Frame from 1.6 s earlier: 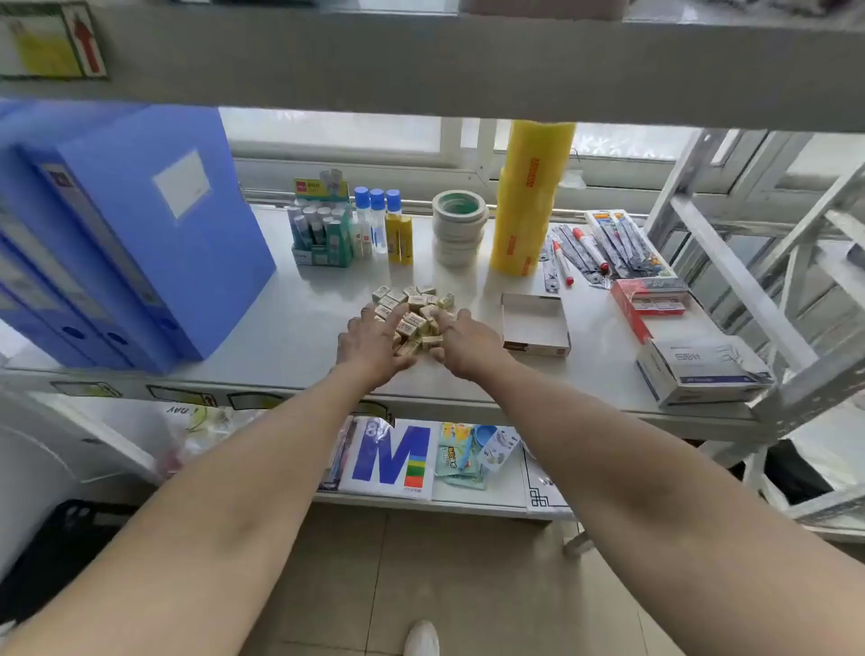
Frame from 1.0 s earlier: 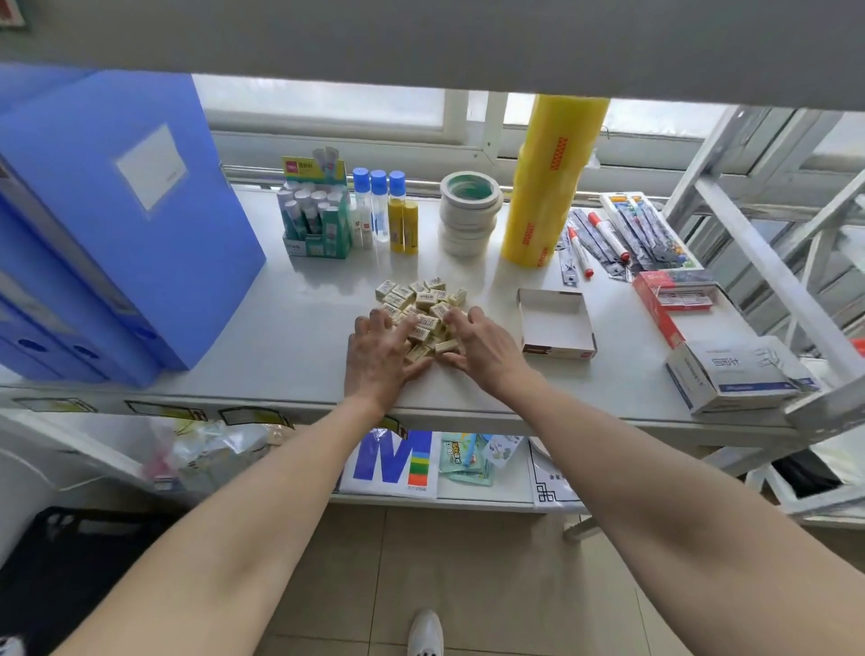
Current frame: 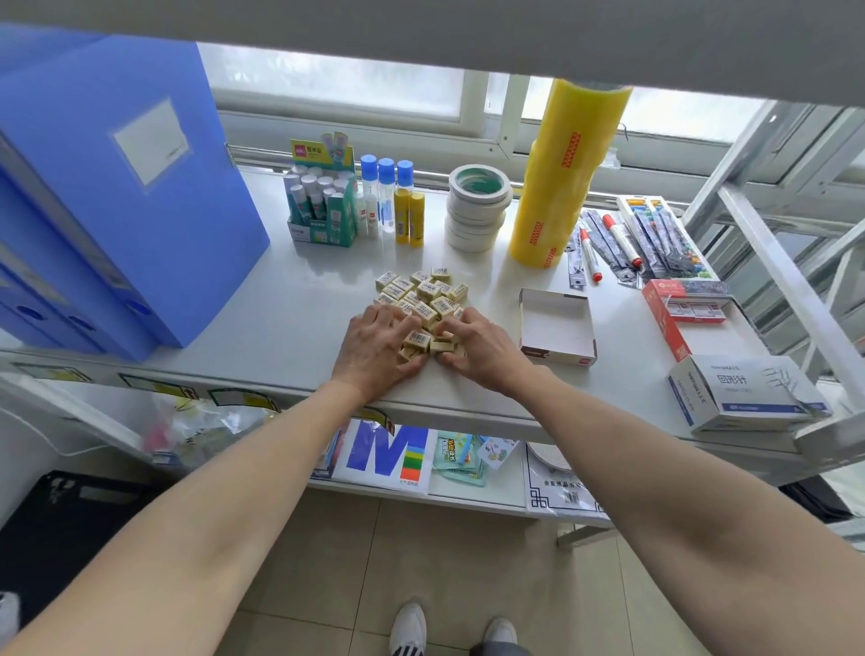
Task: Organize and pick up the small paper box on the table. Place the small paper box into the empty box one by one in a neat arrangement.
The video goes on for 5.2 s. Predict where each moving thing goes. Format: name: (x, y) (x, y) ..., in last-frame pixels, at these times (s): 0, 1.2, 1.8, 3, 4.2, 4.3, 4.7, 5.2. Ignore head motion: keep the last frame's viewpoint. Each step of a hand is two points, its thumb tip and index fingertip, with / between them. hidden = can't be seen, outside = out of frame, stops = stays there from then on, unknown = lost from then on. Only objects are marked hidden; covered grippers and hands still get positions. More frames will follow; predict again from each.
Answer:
small cream paper box: hidden hidden hidden hidden hidden hidden (495, 277) (543, 294)
handful of small cream paper boxes: (416, 333) (420, 342) (399, 327) (400, 315) (401, 284) (407, 286) (430, 293) (492, 322)
left hand: (424, 358)/(415, 328) (431, 359)/(420, 334) (415, 329)/(402, 328) (404, 328)/(406, 311) (397, 259)/(406, 257) (402, 261)/(415, 261) (425, 253)/(434, 270) (530, 290)/(523, 302)
right hand: (436, 356)/(437, 332) (437, 354)/(433, 328) (437, 345)/(446, 325) (436, 325)/(445, 313) (420, 285)/(416, 277) (422, 288)/(417, 277) (504, 275)/(497, 272) (551, 300)/(553, 289)

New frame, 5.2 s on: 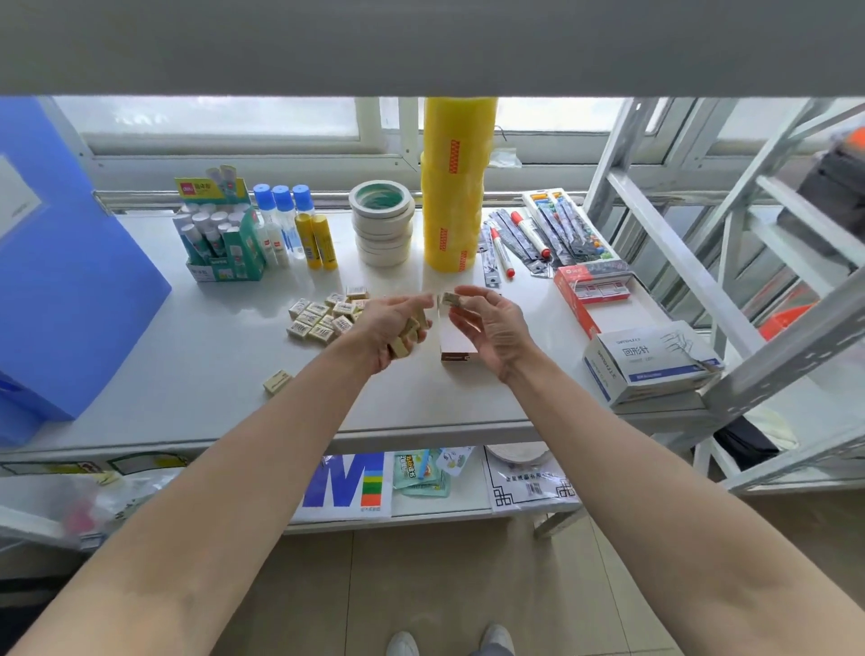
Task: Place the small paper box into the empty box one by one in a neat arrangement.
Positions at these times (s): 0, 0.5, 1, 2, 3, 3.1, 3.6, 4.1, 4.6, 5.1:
small cream paper box: hidden hidden hidden hidden (413, 311) (412, 308) (444, 300) (441, 304) (448, 304) (478, 300)
handful of small cream paper boxes: (404, 334) (424, 336) (422, 335) (414, 353) (400, 330) (398, 330) (404, 333) (407, 336) (414, 335) (420, 336)
left hand: (435, 297)/(433, 310) (456, 302)/(449, 307) (462, 298)/(456, 313) (443, 329)/(434, 308) (409, 294)/(416, 314) (407, 299)/(418, 312) (427, 299)/(431, 309) (431, 309)/(434, 308) (449, 308)/(439, 304) (439, 304)/(431, 307)
right hand: (458, 304)/(457, 292) (473, 311)/(466, 300) (464, 294)/(465, 288) (467, 318)/(454, 304) (445, 286)/(443, 294) (427, 291)/(425, 303) (448, 298)/(440, 293) (455, 304)/(449, 296) (455, 304)/(455, 298) (473, 305)/(476, 298)

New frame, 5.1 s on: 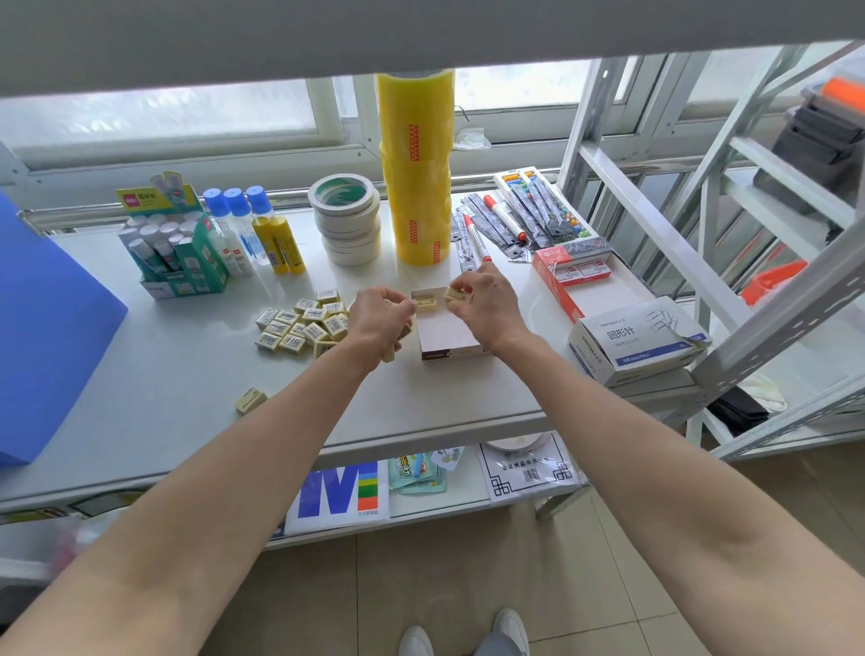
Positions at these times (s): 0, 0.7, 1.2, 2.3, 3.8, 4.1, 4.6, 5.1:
small cream paper box: hidden hidden hidden (432, 298) (468, 293) (467, 296) stops
handful of small cream paper boxes: (397, 337) (397, 353) (388, 336) (394, 334) (394, 342) (394, 352) stops
left hand: (414, 302)/(406, 306) (417, 326)/(410, 306) (380, 279)/(416, 303) (428, 292)/(430, 310) (424, 308)/(417, 318) (420, 325)/(414, 320) (419, 324)/(415, 320) (417, 322)/(415, 313)
right hand: (450, 299)/(453, 292) (459, 299)/(455, 301) (427, 286)/(426, 298) (436, 305)/(429, 294) (471, 296)/(464, 284) (471, 296)/(462, 290) (472, 287)/(463, 276) (470, 293)/(464, 286)

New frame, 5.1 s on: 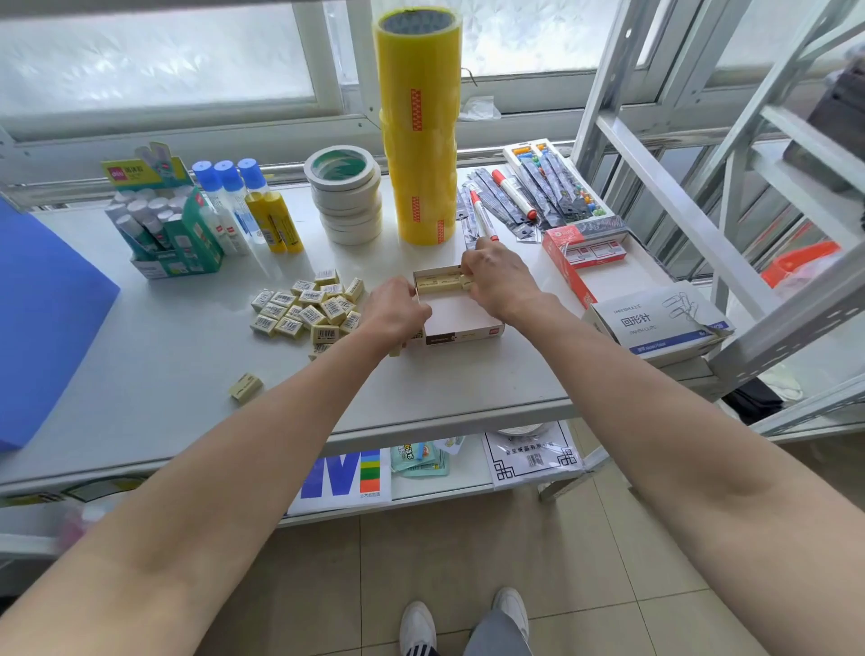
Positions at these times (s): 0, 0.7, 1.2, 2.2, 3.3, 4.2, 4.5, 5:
small cream paper box: hidden hidden (372, 305) (424, 287) (447, 295) (431, 293) hidden hidden
small cream paper box: hidden hidden hidden hidden hidden hidden (396, 308) (407, 292)
handful of small cream paper boxes: (397, 341) (397, 342) (367, 291) (388, 325) (405, 335) (401, 330) (385, 317) (387, 315)
left hand: (420, 306)/(417, 296) (418, 304)/(414, 292) (344, 268)/(374, 268) (407, 287)/(414, 310) (432, 307)/(418, 297) (398, 280)/(414, 300) (356, 275)/(406, 294) (398, 286)/(406, 295)
right hand: (475, 275)/(469, 268) (487, 279)/(475, 272) (373, 291)/(397, 297) (432, 295)/(433, 283) (451, 304)/(459, 290) (445, 280)/(444, 285) (392, 283)/(392, 286) (416, 300)/(417, 284)

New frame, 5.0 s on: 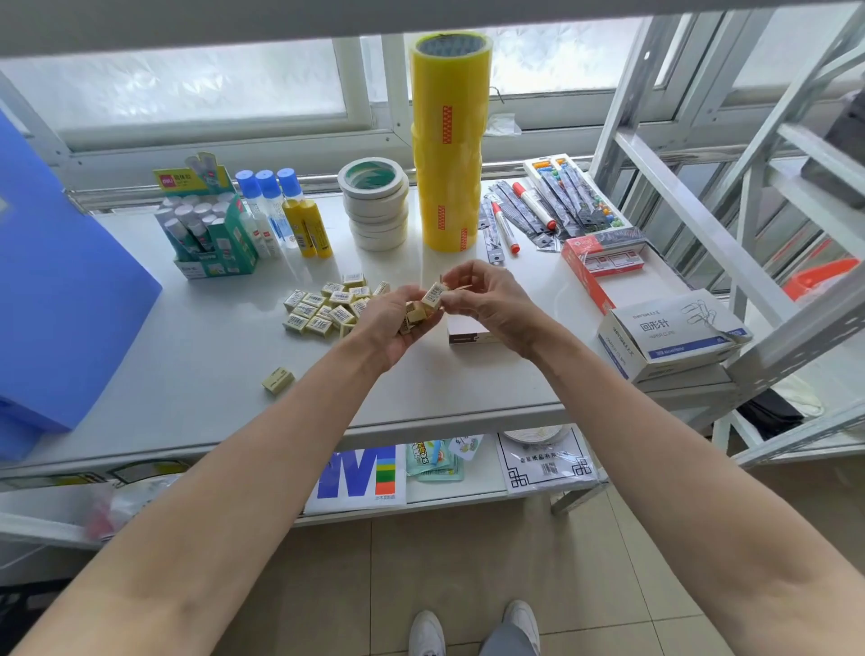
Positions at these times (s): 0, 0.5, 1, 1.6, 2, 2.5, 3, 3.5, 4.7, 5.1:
small cream paper box: (434, 293) (451, 293) (454, 294) (478, 291) (475, 295) (470, 292) (471, 293) hidden (473, 292) (473, 292)
small cream paper box: hidden hidden hidden hidden hidden hidden hidden (427, 309) (492, 290) (497, 289)
handful of small cream paper boxes: (414, 315) (426, 322) (425, 319) hidden hidden hidden hidden (425, 329) hidden hidden
left hand: (425, 288)/(432, 296) (451, 297)/(443, 299) (440, 295)/(444, 293) (448, 299)/(441, 300) (448, 318)/(448, 319) (444, 318)/(439, 309) (446, 309)/(441, 309) (415, 272)/(450, 301) (452, 305)/(441, 304) (450, 324)/(439, 306)
right hand: (443, 301)/(444, 286) (464, 295)/(458, 290) (467, 295)/(468, 290) (476, 302)/(481, 289) (485, 300)/(481, 287) (487, 295)/(482, 293) (483, 292)/(481, 291) (424, 290)/(423, 300) (491, 298)/(496, 286) (502, 297)/(503, 284)

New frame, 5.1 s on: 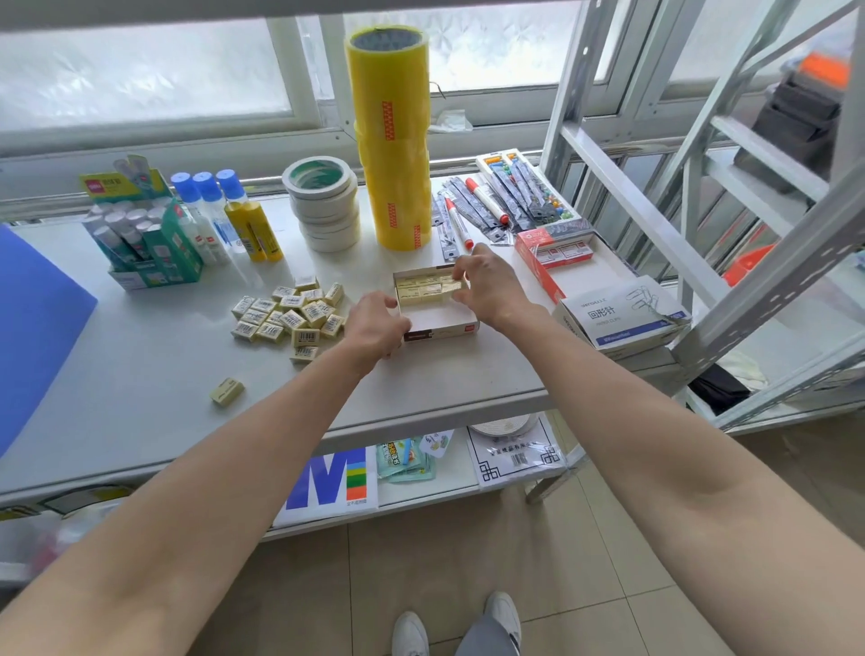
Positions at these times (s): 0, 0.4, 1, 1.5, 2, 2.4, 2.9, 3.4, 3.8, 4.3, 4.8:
small cream paper box: hidden hidden hidden (366, 320) (390, 303) (396, 299) (429, 294) (411, 304) (407, 302) hidden hidden
small cream paper box: hidden hidden hidden hidden hidden hidden hidden hidden hidden (351, 317) (372, 301)
left hand: (405, 323)/(394, 305) (402, 323)/(394, 303) (403, 322)/(396, 306) (354, 286)/(379, 300) (369, 292)/(388, 308) (387, 290)/(396, 311) (402, 309)/(395, 312) (405, 324)/(398, 314) (402, 316)/(396, 314) (328, 277)/(376, 273) (357, 272)/(385, 290)
right hand: (456, 293)/(457, 279) (461, 290)/(458, 280) (454, 284)/(456, 284) (373, 312)/(376, 302) (394, 293)/(394, 293) (404, 288)/(407, 294) (430, 305)/(433, 291) (421, 314)/(422, 295) (420, 307)/(418, 304) (359, 309)/(358, 298) (371, 313)/(374, 292)

